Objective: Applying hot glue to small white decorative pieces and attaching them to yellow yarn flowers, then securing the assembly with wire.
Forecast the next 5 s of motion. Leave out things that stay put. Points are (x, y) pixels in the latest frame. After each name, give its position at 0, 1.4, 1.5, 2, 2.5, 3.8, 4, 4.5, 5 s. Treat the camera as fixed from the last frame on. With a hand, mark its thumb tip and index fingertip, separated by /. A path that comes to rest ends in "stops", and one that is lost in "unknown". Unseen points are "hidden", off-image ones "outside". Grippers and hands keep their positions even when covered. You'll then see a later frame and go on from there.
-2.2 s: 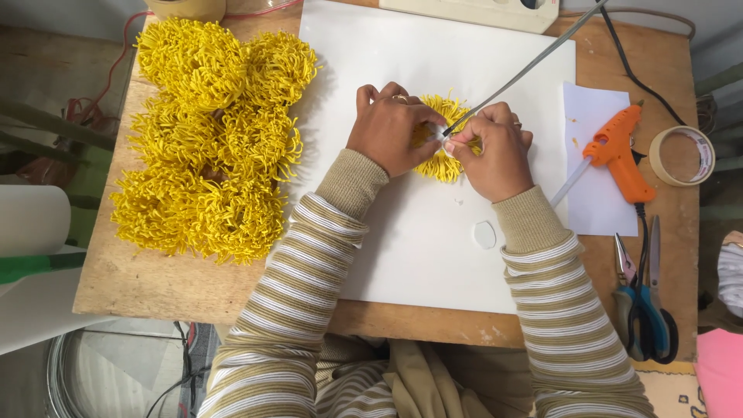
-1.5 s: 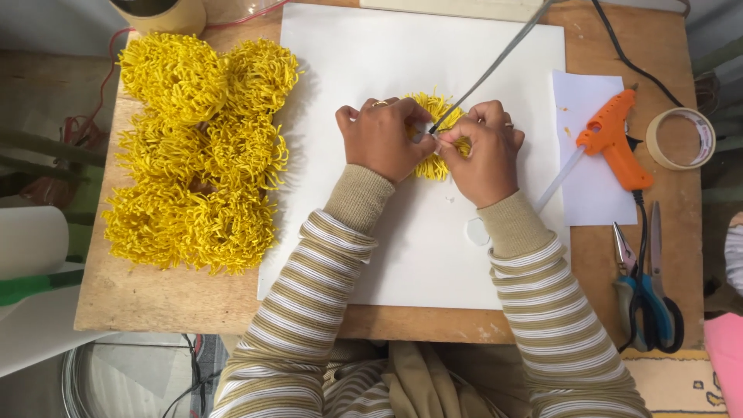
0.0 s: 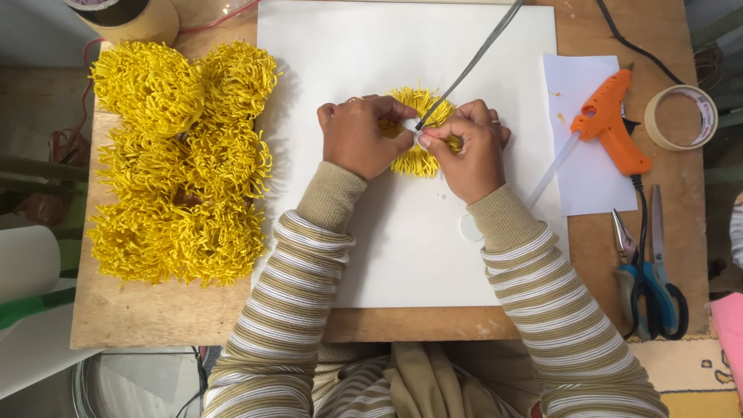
right hand: (422, 140)/(429, 138) (421, 140)/(429, 137) (423, 141)/(431, 138) (423, 140)/(434, 139) (429, 138)/(436, 137) (426, 136)/(432, 133) (437, 127)/(441, 119) (422, 135)/(432, 145) (430, 130)/(435, 124)

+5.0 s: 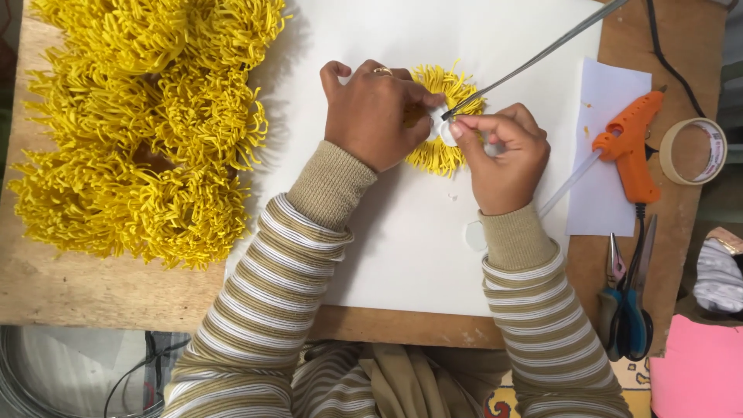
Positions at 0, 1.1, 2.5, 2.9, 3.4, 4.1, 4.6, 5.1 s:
left hand: (423, 112)/(439, 105) (428, 111)/(438, 105) (431, 109)/(436, 109) (434, 105)/(429, 117) (436, 103)/(420, 123) (434, 106)/(432, 116) (434, 108)/(433, 116) (436, 105)/(426, 122)
right hand: (455, 122)/(463, 117) (453, 131)/(462, 121) (445, 125)/(454, 134) stops

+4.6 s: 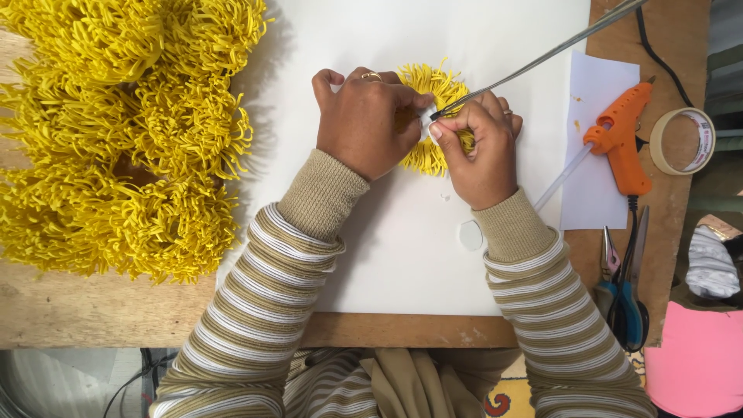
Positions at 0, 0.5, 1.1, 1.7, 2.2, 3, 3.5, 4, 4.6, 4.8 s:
orange hot glue gun: (618, 129) (618, 129) (618, 129) (618, 129) (618, 129) (621, 127) (616, 125) (691, 136) (685, 131) outside
small white paper sheet: (599, 143) (599, 143) (599, 143) (599, 143) (599, 143) (599, 143) (599, 143) (671, 167) (737, 143) (737, 143)
left hand: (423, 109)/(423, 116) (426, 105)/(416, 122) (423, 107)/(425, 113) (426, 105)/(419, 121) (429, 103)/(421, 114) (460, 132)/(457, 138) (451, 136)/(448, 135) (457, 131)/(457, 134) (535, 213)/(550, 182) (563, 237)/(568, 182)
right hand: (437, 127)/(447, 136) (436, 127)/(446, 135) (438, 126)/(446, 134) (438, 126)/(447, 135) (439, 126)/(446, 134) (633, 180)/(646, 160) (609, 169)/(640, 131) (674, 156)/(722, 143) (675, 160)/(704, 138) (703, 168)/(735, 145)

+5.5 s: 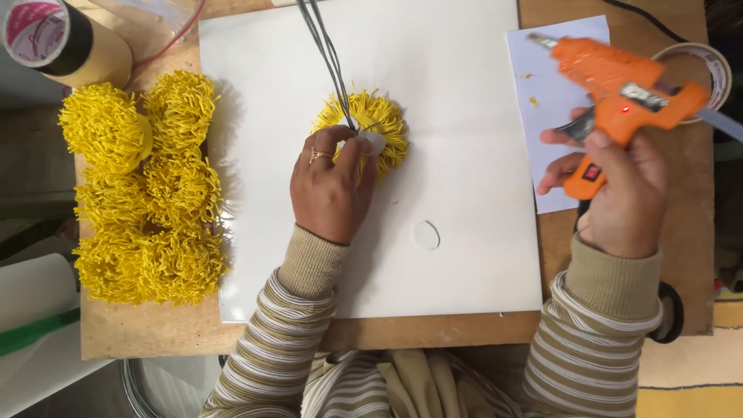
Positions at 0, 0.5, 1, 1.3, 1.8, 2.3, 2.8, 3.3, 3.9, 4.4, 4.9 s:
orange hot glue gun: (621, 93) (540, 122) (492, 141) (475, 147) (458, 151) (452, 156) (452, 161) (454, 157) (458, 151) stops
right hand: (596, 135)/(584, 118) (527, 158)/(512, 153) (483, 175)/(475, 182) (464, 172)/(458, 182) (452, 176)/(446, 186) (445, 184)/(449, 202) (451, 188)/(456, 199) (451, 187)/(455, 203) (452, 179)/(454, 202) (447, 182)/(442, 188) (454, 183)/(452, 193)

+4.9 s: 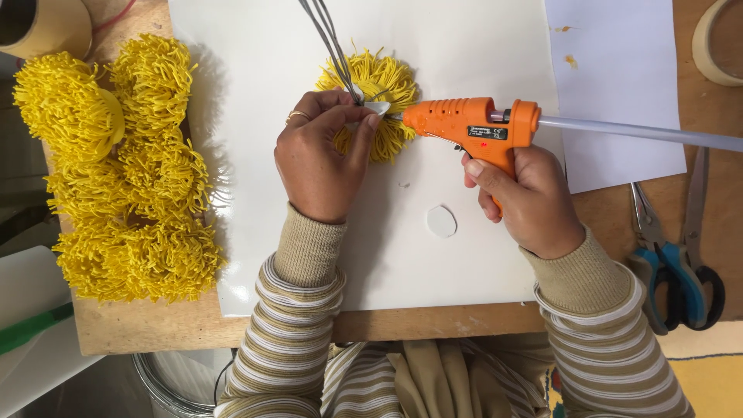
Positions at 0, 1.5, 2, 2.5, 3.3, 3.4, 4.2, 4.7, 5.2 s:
orange hot glue gun: (479, 128) (458, 141) (451, 145) (453, 140) (457, 137) (453, 142) (459, 133) (461, 133) (452, 143)
right hand: (472, 162)/(469, 174) (474, 176)/(472, 180) (468, 179)/(466, 180) (467, 172)/(460, 169) (470, 172)/(466, 175) (469, 178)/(465, 179) (471, 168)/(466, 175) (469, 166)/(466, 174) (464, 174)/(464, 178)

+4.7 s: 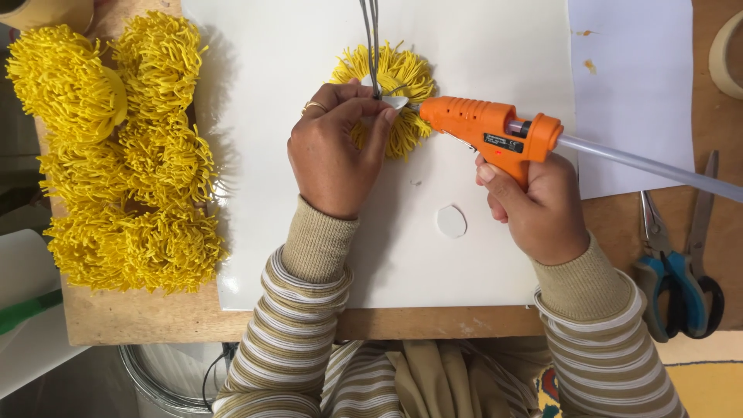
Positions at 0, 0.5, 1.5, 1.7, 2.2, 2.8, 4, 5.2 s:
yellow yarn flower with white petals and wire stem: (382, 100) (383, 98) (383, 105) (383, 105) (382, 104) (382, 118) stops
orange hot glue gun: (495, 131) (485, 141) (647, 116) (718, 92) (702, 73) (627, 99) stops
left hand: (389, 104)/(383, 111) (387, 105)/(383, 110) (379, 106)/(352, 86) (375, 109)/(374, 93) (374, 106)/(374, 97) (378, 113)/(367, 114) (375, 116)/(367, 113) (375, 127)/(367, 118)
right hand: (485, 167)/(480, 174) (479, 174)/(479, 178) (642, 133)/(601, 131) (730, 94)/(658, 105) (673, 82)/(673, 97) (604, 65)/(595, 69) (414, 123)/(413, 121) (407, 123)/(412, 114)

